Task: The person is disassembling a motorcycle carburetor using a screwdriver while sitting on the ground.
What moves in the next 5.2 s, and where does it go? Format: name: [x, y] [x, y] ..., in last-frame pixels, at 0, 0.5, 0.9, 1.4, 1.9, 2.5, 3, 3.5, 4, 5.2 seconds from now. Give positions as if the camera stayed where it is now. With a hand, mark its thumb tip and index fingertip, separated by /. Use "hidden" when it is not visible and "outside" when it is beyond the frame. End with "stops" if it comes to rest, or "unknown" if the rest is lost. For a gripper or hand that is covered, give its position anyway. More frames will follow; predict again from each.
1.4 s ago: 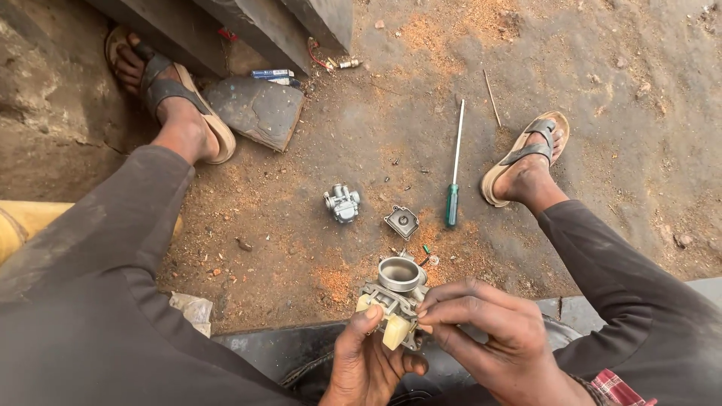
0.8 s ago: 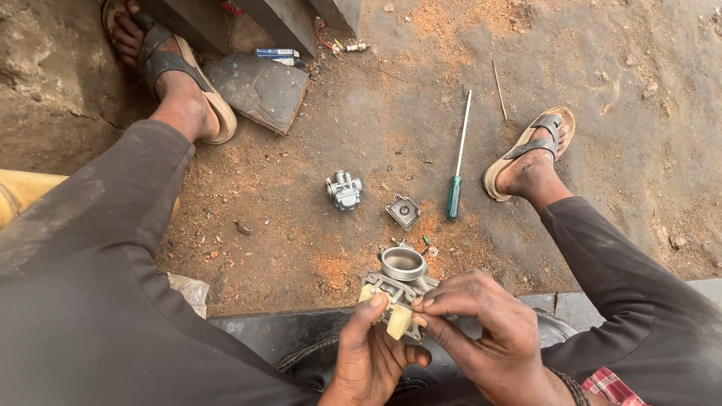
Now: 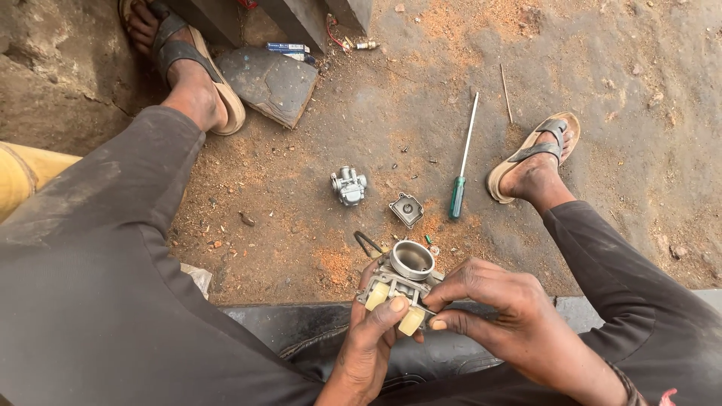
carburetor body with yellow floats: [402, 288] [407, 287] [409, 284] [407, 280] [414, 281] [416, 279] [418, 282] [420, 283] [421, 284] [428, 287]
left hand: [396, 298]/[399, 261] [403, 301]/[403, 257] [407, 302]/[400, 254] [407, 306]/[400, 250] [407, 297]/[411, 253] [406, 292]/[416, 258] [404, 292]/[415, 254] [412, 299]/[418, 255] [413, 296]/[420, 258] [434, 307]/[414, 251]
right hand: [439, 324]/[434, 301] [443, 327]/[435, 285] [444, 322]/[442, 287] [440, 323]/[445, 290] [457, 310]/[449, 287] [456, 312]/[453, 289] [459, 322]/[455, 292] [462, 320]/[460, 295] [451, 315]/[462, 298] [469, 324]/[458, 284]

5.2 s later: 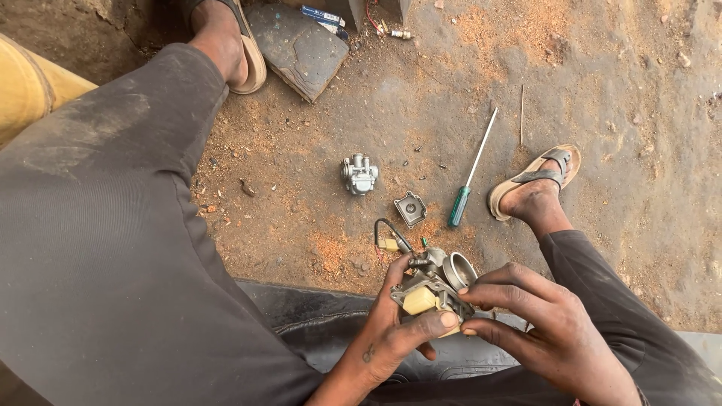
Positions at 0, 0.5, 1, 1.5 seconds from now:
carburetor body with yellow floats: [434, 292] [438, 301] [438, 312] [435, 312]
left hand: [444, 313]/[417, 255] [452, 324]/[430, 264] [445, 323]/[444, 288] [440, 319]/[438, 287]
right hand: [472, 335]/[467, 294] [474, 341]/[462, 303] [472, 348]/[455, 299] [471, 347]/[451, 300]

